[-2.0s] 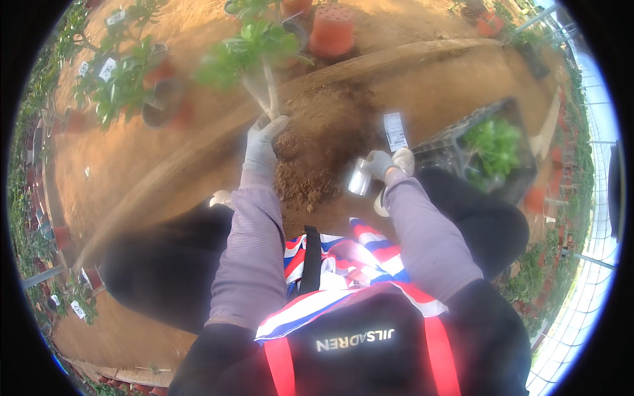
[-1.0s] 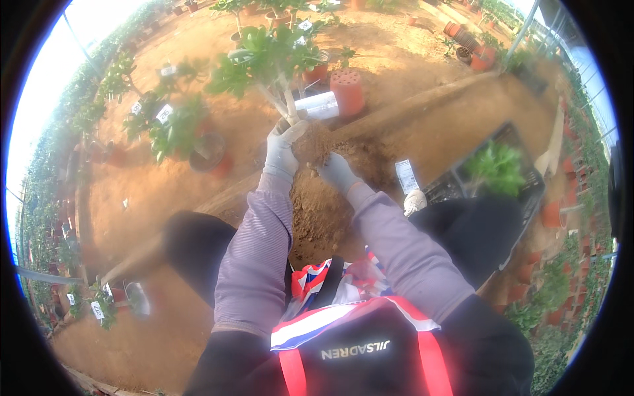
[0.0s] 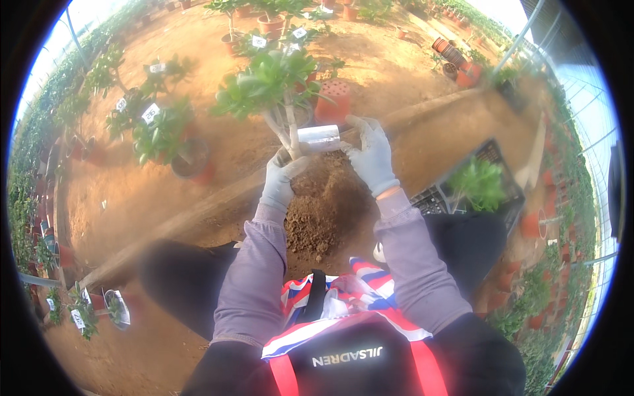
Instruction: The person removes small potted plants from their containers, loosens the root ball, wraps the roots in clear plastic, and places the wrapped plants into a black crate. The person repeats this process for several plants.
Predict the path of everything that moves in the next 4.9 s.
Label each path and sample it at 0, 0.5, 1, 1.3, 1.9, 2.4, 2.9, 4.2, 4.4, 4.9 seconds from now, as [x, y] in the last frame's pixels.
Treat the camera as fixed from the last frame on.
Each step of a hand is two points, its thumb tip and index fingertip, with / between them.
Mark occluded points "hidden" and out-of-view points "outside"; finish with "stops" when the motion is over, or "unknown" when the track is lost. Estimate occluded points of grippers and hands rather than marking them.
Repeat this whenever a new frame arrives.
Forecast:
jade plant with root ball: [283, 114] [285, 109] [298, 106] [274, 113] [283, 113] [280, 112] [284, 112] [292, 94] [273, 96] [298, 92]
roll of clear plastic wrap: [318, 139] [322, 136] [342, 151] [354, 183] [321, 194] [328, 199] [343, 122] [342, 131] [325, 192] [349, 122]
left hand: [303, 160]/[300, 144] [303, 156]/[303, 143] [319, 156]/[324, 145] [299, 148]/[298, 142] [309, 147]/[305, 140] [312, 144]/[307, 135] [317, 151]/[314, 140] [321, 147]/[326, 134] [299, 130]/[307, 124] [335, 141]/[329, 135]
right hand: [349, 139]/[349, 133] [341, 143]/[342, 130] [351, 137]/[350, 139] [373, 149]/[366, 153] [331, 131]/[334, 131] [331, 216]/[322, 203] [351, 143]/[338, 130] [339, 146]/[341, 129] [325, 207]/[333, 164] [346, 143]/[345, 129]

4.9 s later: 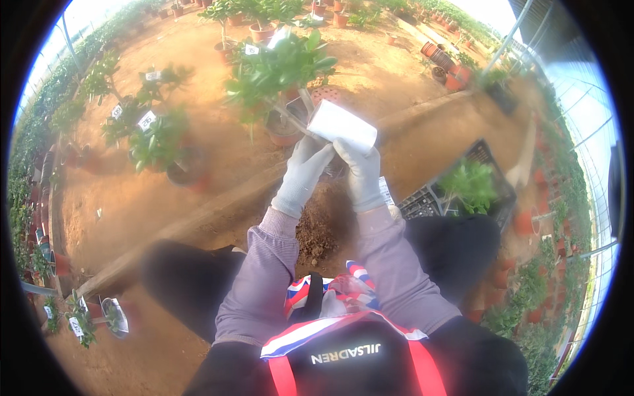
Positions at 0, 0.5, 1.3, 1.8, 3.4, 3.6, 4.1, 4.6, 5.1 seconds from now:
jade plant with root ball: [292, 99] [287, 105] [296, 97] [284, 107] [283, 117] [288, 120] [300, 118] [338, 81] [432, 37]
roll of clear plastic wrap: [343, 127] [340, 157] [349, 138] hidden [355, 227] [355, 227] [355, 227] hidden hidden
white barcode label: [385, 192] [385, 192] [385, 192] [385, 192] [378, 190] [379, 202] [368, 168] [378, 131] [462, 114]
left hand: [329, 146]/[323, 141] [307, 142]/[305, 130] [316, 142]/[317, 124] [304, 142]/[308, 136] [301, 154]/[311, 152] [306, 154]/[315, 155] [320, 153]/[328, 152] [358, 122]/[366, 121] [420, 101]/[422, 93]
right hand: [339, 147]/[338, 134] [340, 166]/[342, 149] [347, 148]/[346, 133] [325, 183]/[324, 172] [364, 192]/[374, 189] [375, 189]/[391, 180] [373, 158]/[374, 155] [391, 142]/[390, 133] [441, 131]/[457, 97]

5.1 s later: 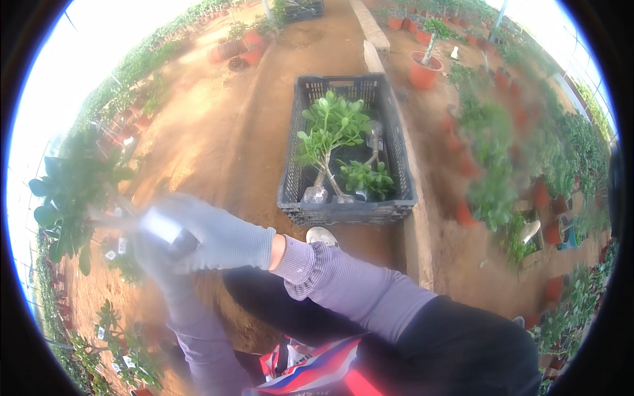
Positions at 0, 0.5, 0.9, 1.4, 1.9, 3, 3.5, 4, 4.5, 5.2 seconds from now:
jade plant with root ball: [99, 210] [243, 104] [375, 49] [385, 80] [383, 90] [352, 112] [333, 133] [317, 120] [304, 121] [298, 113]
white barcode label: [164, 228] [280, 123] [359, 82] hidden hidden hidden hidden [345, 136] [361, 153] [352, 162]
left hand: [163, 226]/[159, 214] [278, 134]/[270, 117] [292, 168]/[293, 146] [260, 172]/[263, 163] [259, 176]/[261, 168] [317, 132]/[316, 117] [335, 153]/[336, 144] [332, 129]/[326, 126] [320, 130]/[319, 128] [316, 123]/[315, 120]
right hand: [179, 252]/[156, 209] [272, 146]/[282, 111] [354, 90]/[365, 71] [363, 107]/[376, 94] [369, 117]/[371, 102] [349, 144]/[346, 121] [350, 164]/[347, 142] [340, 147]/[339, 133] [360, 149]/[359, 151] [364, 169]/[365, 165]

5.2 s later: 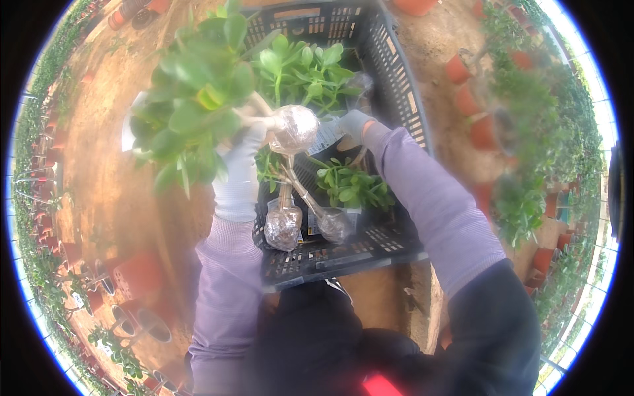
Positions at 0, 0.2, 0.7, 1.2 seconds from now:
jade plant with root ball: [223, 109] [276, 96] [357, 95] [368, 107]
white barcode label: [326, 135] [314, 147] stops
left hand: [265, 123]/[261, 112] [294, 114]/[285, 104] [288, 111]/[287, 83] [152, 270]/[146, 262]
right hand: [344, 139]/[343, 130] [338, 127]/[333, 104] [337, 112]/[341, 104] [338, 128]/[341, 125]

